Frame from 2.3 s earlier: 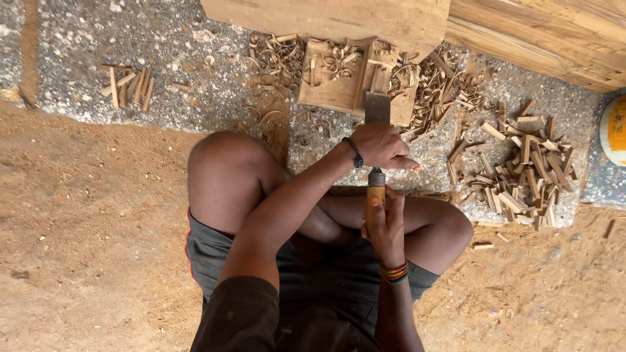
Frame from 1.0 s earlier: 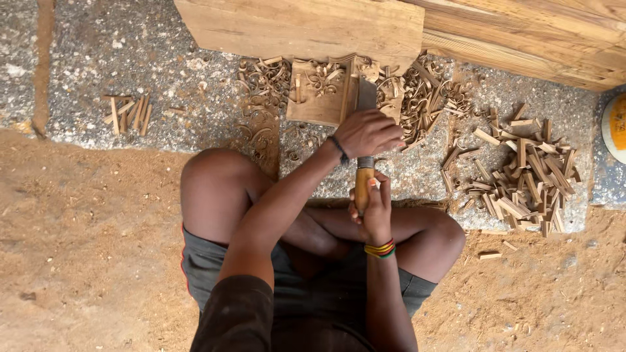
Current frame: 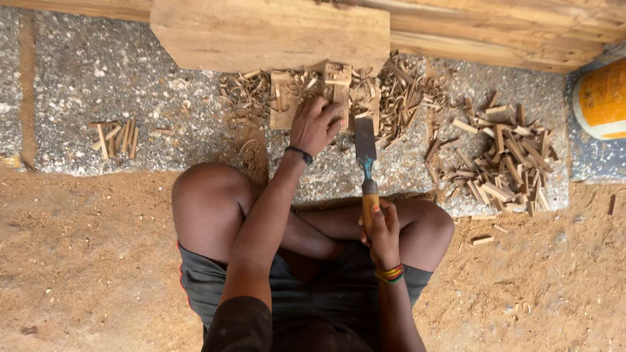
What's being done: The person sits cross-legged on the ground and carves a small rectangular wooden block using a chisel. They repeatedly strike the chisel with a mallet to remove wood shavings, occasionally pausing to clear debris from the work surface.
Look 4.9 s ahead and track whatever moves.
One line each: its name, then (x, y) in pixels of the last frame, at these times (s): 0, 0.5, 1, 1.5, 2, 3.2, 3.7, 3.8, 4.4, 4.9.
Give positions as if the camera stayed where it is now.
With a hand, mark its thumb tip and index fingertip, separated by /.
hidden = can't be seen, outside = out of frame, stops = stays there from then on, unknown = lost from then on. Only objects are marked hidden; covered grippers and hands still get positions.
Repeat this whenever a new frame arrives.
wide chisel with wooden handle: (368, 176) (369, 171) (355, 171) (353, 158) (354, 144) (390, 155) (380, 161) (383, 163) (377, 158) (395, 160)
small wooden strip: (330, 94) (338, 87) (338, 87) (338, 87) (338, 87) (348, 101) (253, 110) (203, 113) (97, 137) hidden
left hand: (341, 121)/(338, 105) (368, 131)/(360, 101) (385, 161)/(377, 153) (380, 145)/(370, 144) (379, 131)/(364, 130) (346, 108)/(337, 105) (254, 114)/(249, 106) (204, 121)/(196, 117) (98, 140)/(75, 141) (273, 137)/(268, 134)
right hand: (376, 208)/(373, 203) (375, 207)/(374, 201) (366, 204)/(363, 201) (366, 190)/(363, 187) (364, 174)/(362, 173) (388, 181)/(385, 181) (381, 187)/(379, 186) (383, 187)/(383, 186) (373, 183)/(375, 182) (381, 190)/(381, 184)

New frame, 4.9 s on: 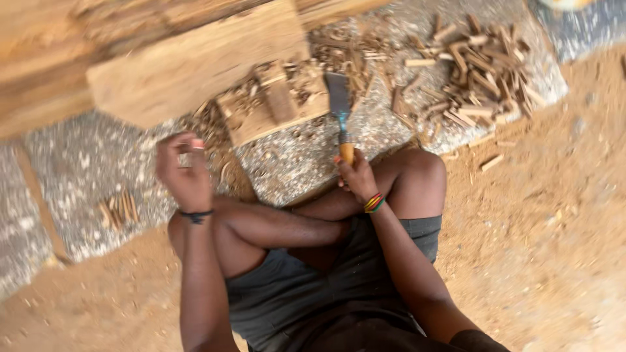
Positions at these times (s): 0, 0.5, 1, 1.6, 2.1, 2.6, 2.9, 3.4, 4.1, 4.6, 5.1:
wide chisel with wooden handle: (343, 127) (343, 125) (341, 121) (342, 126) (335, 128) (331, 127) (329, 127) (333, 138) (318, 147) (309, 153) (305, 149)
small wooden strip: (397, 101) (397, 101) (394, 103) (388, 106) (332, 101) (277, 97) (277, 99) (274, 89) stops
left hand: (198, 140)/(192, 138) (399, 95)/(394, 91) (425, 91)/(426, 83) (411, 102)/(411, 91) (272, 105)/(276, 98) (281, 109)/(274, 95) (284, 114)/(271, 84) (276, 103)/(262, 81) (349, 137)/(344, 114) (342, 140)/(326, 147) (338, 139)/(324, 145)
right hand: (339, 160)/(340, 155) (339, 162)/(347, 146) (333, 167)/(337, 155) (338, 167)/(345, 151) (328, 165)/(333, 156) (322, 162)/(328, 159) (324, 165)/(329, 158) (331, 177)/(339, 159) (334, 181)/(336, 159) (325, 181)/(326, 161) (317, 177)/(320, 160)

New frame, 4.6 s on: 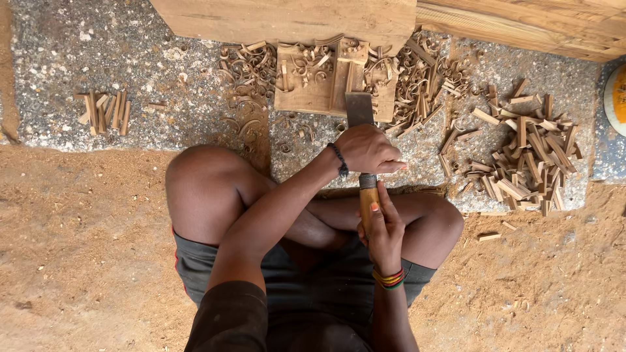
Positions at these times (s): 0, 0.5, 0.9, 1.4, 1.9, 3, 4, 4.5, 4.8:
wide chisel with wooden handle: (366, 164) (362, 157) (360, 144) (365, 126) (396, 141) (399, 165) (379, 163) (372, 162) (370, 159)
left hand: (405, 167)/(382, 163) (401, 163)/(380, 159) (397, 150)/(373, 147) (400, 132)/(373, 125) (383, 124)/(386, 108) (360, 95)/(359, 79) (419, 174)/(417, 151) (411, 162)/(385, 159) (410, 159)/(387, 156)
right hand: (375, 204)/(380, 181) (368, 196)/(374, 177) (364, 183)/(369, 164) (366, 164)/(374, 144) (397, 178)/(403, 157) (396, 196)/(404, 178) (383, 205)/(391, 182) (380, 202)/(386, 180) (375, 201)/(383, 177)

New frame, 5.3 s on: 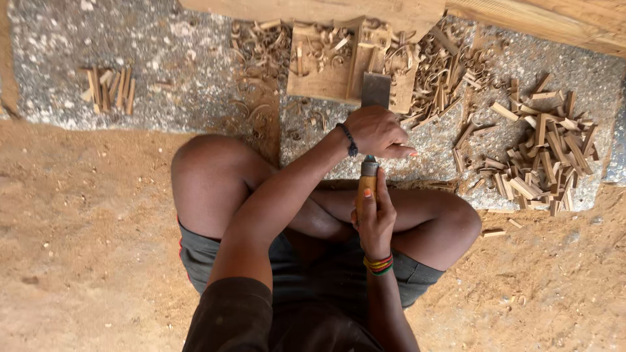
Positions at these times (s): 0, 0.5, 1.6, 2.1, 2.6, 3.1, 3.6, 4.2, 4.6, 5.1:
wide chisel with wooden handle: (371, 148) (372, 127) (384, 163) (383, 165) (384, 165) (385, 165) (384, 167) (378, 165) (377, 164) (371, 160)
left hand: (411, 154)/(387, 148) (415, 133)/(385, 123) (426, 163)/(403, 158) (426, 164)/(405, 160) (428, 163)/(400, 159) (427, 164)/(402, 161) (426, 165)/(400, 161) (420, 160)/(397, 159) (417, 157)/(395, 157) (411, 157)/(389, 156)
right hand: (368, 189)/(380, 168) (370, 169)/(380, 146) (388, 203)/(394, 179) (391, 204)/(395, 181) (392, 204)/(396, 181) (392, 205)/(397, 182) (391, 206)/(397, 183) (387, 203)/(390, 181) (381, 203)/(387, 180) (370, 200)/(380, 178)

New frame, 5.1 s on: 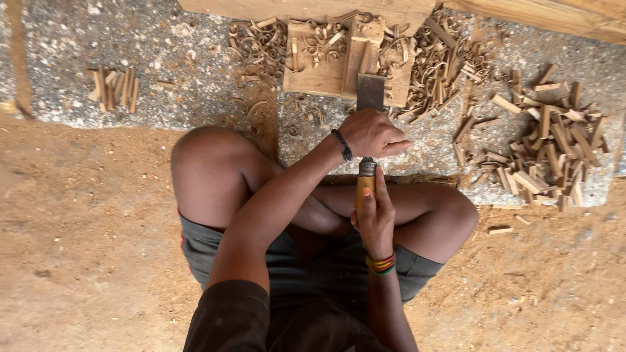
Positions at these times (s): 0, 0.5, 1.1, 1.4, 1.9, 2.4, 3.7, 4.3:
wide chisel with wooden handle: (368, 150) (372, 149) (364, 146) (365, 144) (374, 135) (412, 127) (412, 187) (405, 179)
left hand: (410, 146)/(387, 146) (412, 141)/(391, 142) (406, 149)/(380, 147) (406, 147)/(383, 145) (414, 133)/(388, 129) (336, 147)/(338, 121) (211, 285)/(193, 257) (158, 247)/(159, 224)
right hand: (367, 190)/(377, 168) (374, 187)/(383, 165) (361, 187)/(374, 164) (361, 183)/(375, 161) (367, 168)/(380, 144) (408, 172)/(418, 151) (404, 221)/(414, 200) (396, 217)/(409, 196)

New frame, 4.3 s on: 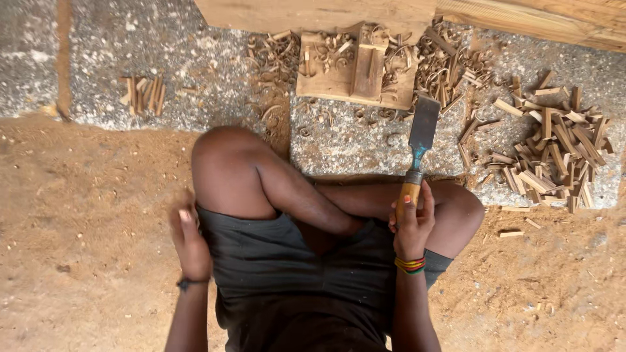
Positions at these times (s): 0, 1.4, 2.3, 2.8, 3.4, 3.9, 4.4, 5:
wide chisel with wooden handle: (416, 161) (405, 163) (396, 161) (387, 156) (381, 149) (381, 132) (381, 121) (425, 155)
small wooden strip: (373, 62) (377, 76) (381, 63) stops
left hand: (185, 212)/(187, 195) (377, 94)/(379, 60) (423, 157)/(443, 111) (427, 164)/(399, 157) (418, 159)/(395, 153) (417, 145)/(391, 136) (416, 136)/(393, 125) (385, 102)/(386, 85)
right hand: (408, 196)/(420, 179) (399, 199)/(412, 182) (395, 198)/(406, 179) (391, 191)/(399, 171) (382, 182)/(393, 164) (378, 166)/(389, 148) (379, 154)/(388, 136) (424, 188)/(430, 171)

